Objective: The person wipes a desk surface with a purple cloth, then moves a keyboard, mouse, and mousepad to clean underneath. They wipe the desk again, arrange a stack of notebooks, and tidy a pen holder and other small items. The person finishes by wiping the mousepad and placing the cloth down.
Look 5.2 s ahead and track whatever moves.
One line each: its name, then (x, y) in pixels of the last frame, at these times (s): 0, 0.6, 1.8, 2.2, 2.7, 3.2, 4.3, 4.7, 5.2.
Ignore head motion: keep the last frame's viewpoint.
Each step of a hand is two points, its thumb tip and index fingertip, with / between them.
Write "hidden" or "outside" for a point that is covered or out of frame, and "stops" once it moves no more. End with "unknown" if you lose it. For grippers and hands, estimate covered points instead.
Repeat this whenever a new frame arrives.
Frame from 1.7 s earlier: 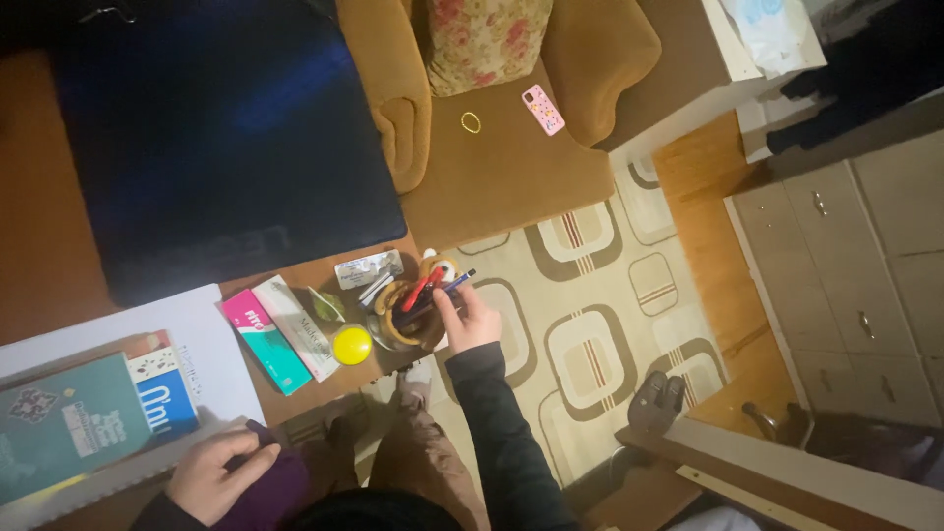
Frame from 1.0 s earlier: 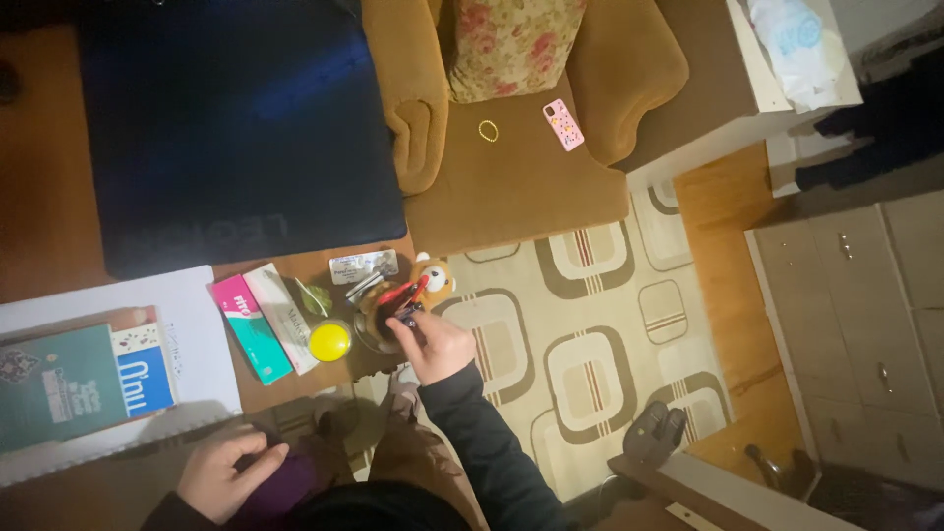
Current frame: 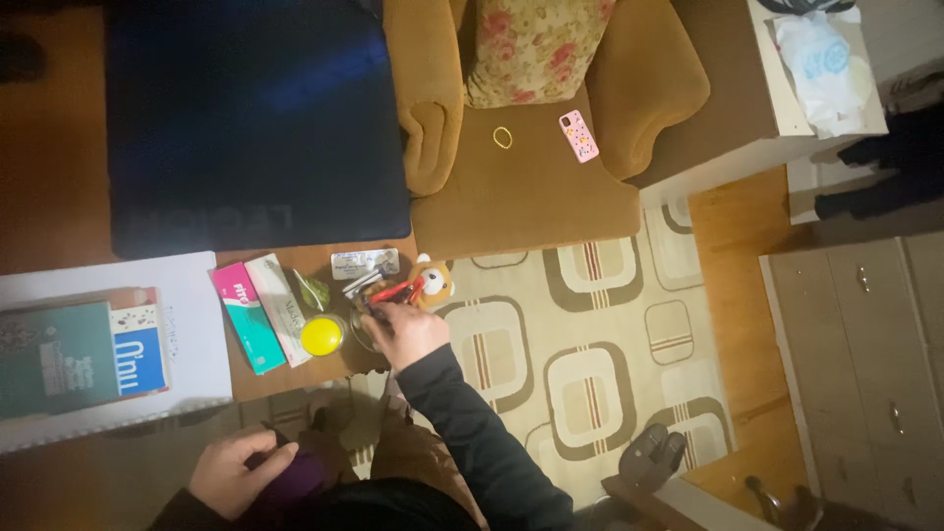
dark blue pen: (382, 314) (400, 307) (404, 299) (403, 298) (397, 300) (389, 303) (399, 307) stops
right hand: (371, 317)/(385, 307) (412, 314)/(416, 302) (424, 304)/(427, 287) (423, 302)/(427, 292) (418, 301)/(422, 285) (394, 295)/(399, 276) (416, 294)/(426, 269) (380, 311)/(379, 281) (401, 322)/(419, 279)

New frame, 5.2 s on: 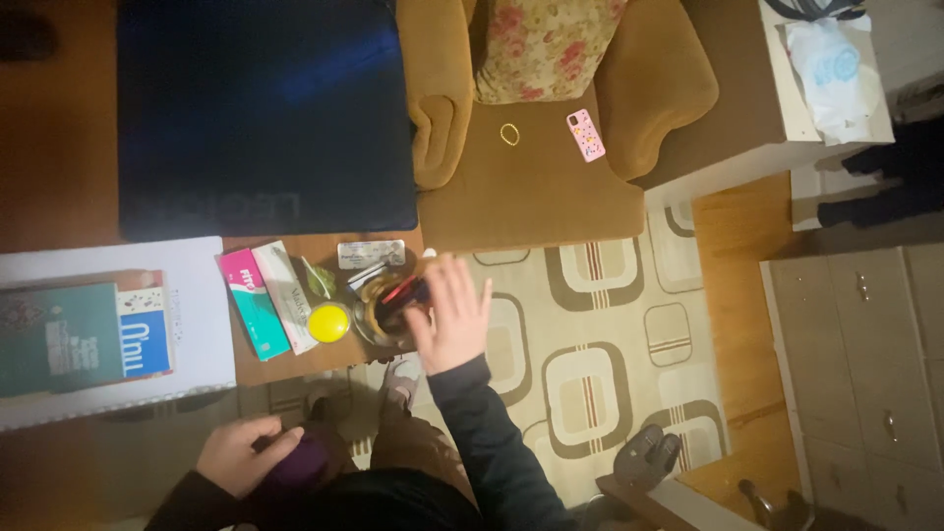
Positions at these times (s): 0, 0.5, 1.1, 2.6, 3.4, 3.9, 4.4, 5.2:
bear-shaped pen holder: (395, 302) (395, 302) (395, 302) (413, 298) (421, 303) (422, 286) (410, 291) (410, 291)
dark blue pen: (404, 298) (407, 289) (423, 282) stops
right hand: (406, 309)/(426, 266) (418, 301)/(428, 264) (437, 336)/(478, 294) (404, 294)/(447, 262) (382, 358)/(433, 294) (382, 328)/(415, 283) (468, 285)/(470, 255) (398, 248)/(388, 211)

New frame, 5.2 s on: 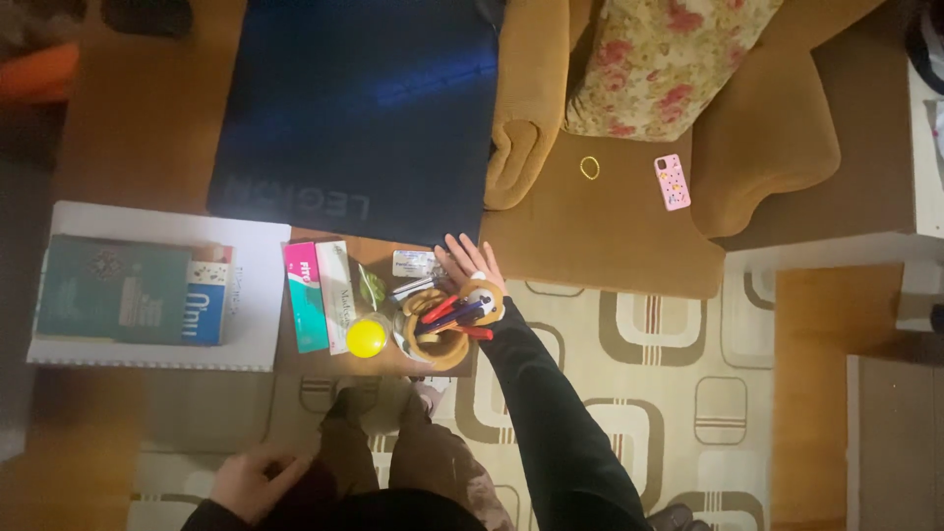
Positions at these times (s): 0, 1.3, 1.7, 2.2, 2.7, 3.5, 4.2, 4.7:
purple cloth: (304, 490) (234, 426) (327, 433) (323, 434) (313, 437) (359, 434) (359, 428) (366, 419)
pink and teal box: (305, 296) (295, 309) (290, 310) (293, 309) (288, 323) stops
long white box: (336, 295) (329, 314) (327, 313) stops
small green packet: (372, 288) (372, 288) (372, 288) (372, 288) (372, 288) (372, 288) (371, 301) (357, 308)
left hand: (300, 466)/(287, 472) (349, 386)/(304, 325) (352, 374)/(312, 315) (335, 373)/(303, 319) (343, 388)/(286, 323) (377, 381)/(362, 331) (388, 368)/(358, 341) (376, 366)/(349, 337)
right hand: (441, 287)/(437, 250) (442, 438)/(457, 410) (434, 449)/(444, 423) (438, 440)/(447, 414) (435, 437)/(449, 410) (330, 399)/(350, 348) (368, 304)/(376, 293) (358, 297)/(356, 303)

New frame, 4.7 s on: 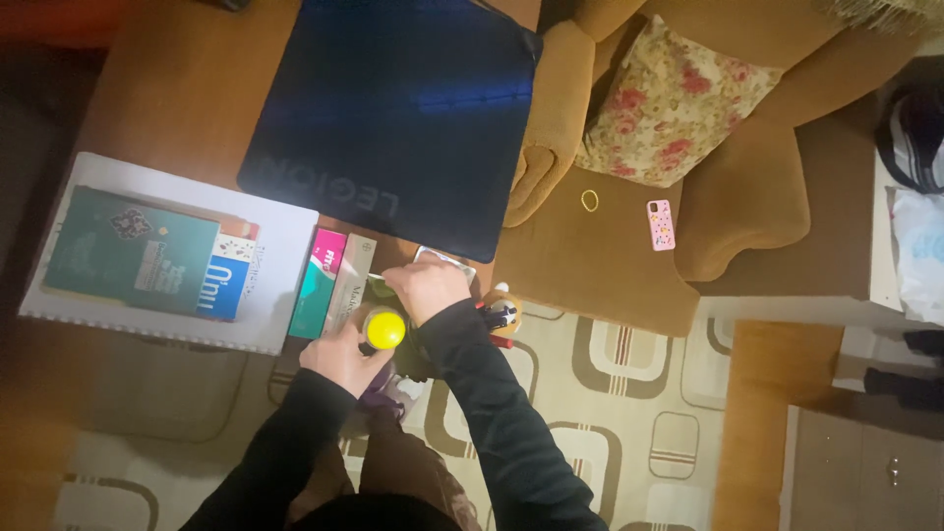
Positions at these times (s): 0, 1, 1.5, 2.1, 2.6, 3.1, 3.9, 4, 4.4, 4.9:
purple cloth: (378, 395) (376, 390) (368, 388) (360, 488) (454, 523) (495, 499) (589, 395) (605, 381) (603, 358) (570, 308)
clear bottle with yellow cap: (385, 329) (379, 320) (377, 319) (368, 338) stops
left hand: (393, 346)/(367, 315) (391, 336)/(360, 323) (392, 345)/(354, 319) (385, 486)/(375, 448) outside/(457, 518) outside/(500, 517) (553, 414)/(569, 385) (572, 407)/(583, 374) (568, 380)/(567, 338) (560, 347)/(527, 315)
right hand: (392, 276)/(389, 282) (386, 285)/(387, 280) (393, 290)/(393, 271) (506, 426)/(510, 411) outside/(467, 500) outside/(495, 493) (607, 417)/(616, 375) (626, 398)/(632, 357) (639, 369)/(625, 330) (631, 304)/(588, 260)

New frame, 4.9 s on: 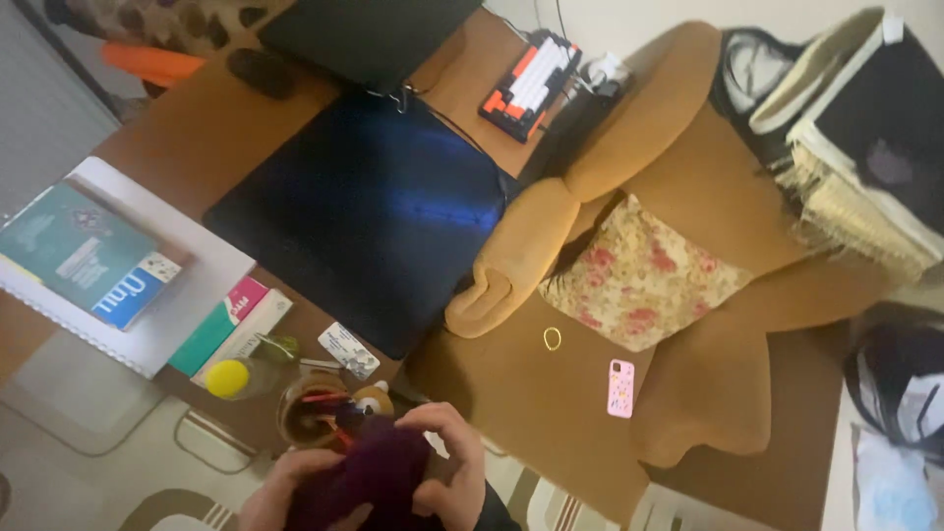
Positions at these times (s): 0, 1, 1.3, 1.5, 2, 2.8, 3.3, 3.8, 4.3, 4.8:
purple cloth: (376, 475) (508, 277) (500, 255) (504, 249) (507, 241) (511, 233) (511, 235) (516, 231) stops
black and blue Legion mousepad: (361, 217) (361, 217) (400, 217) (384, 225) (388, 224) (395, 228) (395, 224) (397, 214) stops
left hand: (368, 515)/(344, 465) (464, 186)/(456, 153) (376, 167)/(357, 159) (342, 169)/(321, 150) (327, 150)/(302, 141) (314, 163)/(301, 159) (312, 158)/(296, 158) (350, 119)/(341, 115) (344, 119)/(335, 114) (343, 110)/(333, 107)
right hand: (410, 498)/(401, 429) (510, 260)/(517, 259) (500, 235)/(505, 247) (501, 232)/(508, 247) (502, 223)/(505, 237) (508, 217)/(510, 233) (506, 218)/(510, 234) (504, 219)/(510, 233) (502, 219)/(510, 231) (506, 218)/(512, 226)

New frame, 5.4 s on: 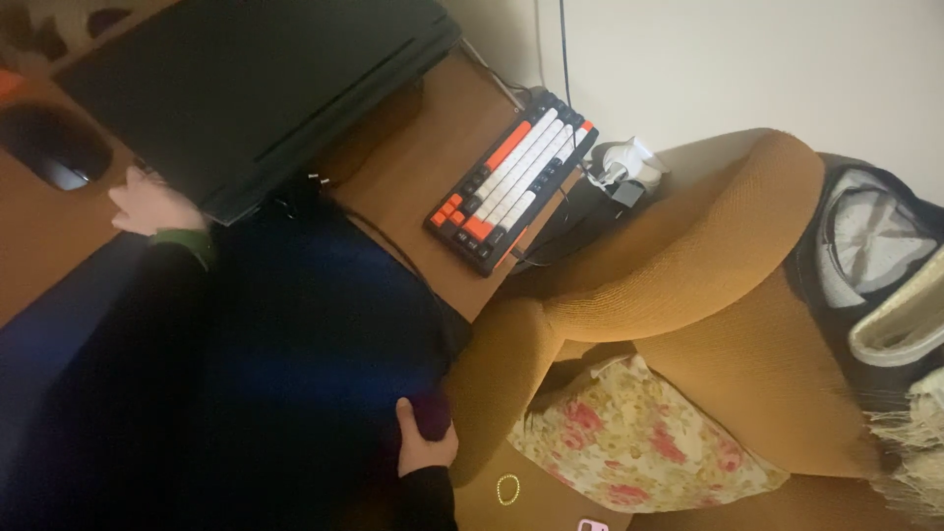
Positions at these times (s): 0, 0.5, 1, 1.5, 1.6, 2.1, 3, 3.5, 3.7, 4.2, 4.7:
purple cloth: (425, 416) (425, 414) (415, 426) (406, 440) (402, 441) outside (292, 484) (295, 434) (319, 398) (98, 390) (248, 474)
black and blue Legion mousepad: (239, 376) (232, 378) (226, 383) (232, 385) (230, 388) (201, 448) stops
left hand: (137, 170)/(145, 170) (134, 160)/(133, 186) (153, 205)/(133, 209) (100, 273)/(60, 279) (97, 275)/(61, 283) (204, 410)/(221, 357) outside/(261, 455) (280, 460)/(318, 419) (275, 414)/(309, 377) (61, 414)/(75, 391) (195, 513)/(224, 489)
right hand: (404, 403)/(417, 406) (403, 404)/(425, 399) (394, 419)/(410, 415) (388, 435)/(401, 436) (388, 435)/(400, 435) (420, 516)/(434, 487) outside outside outside outside outside

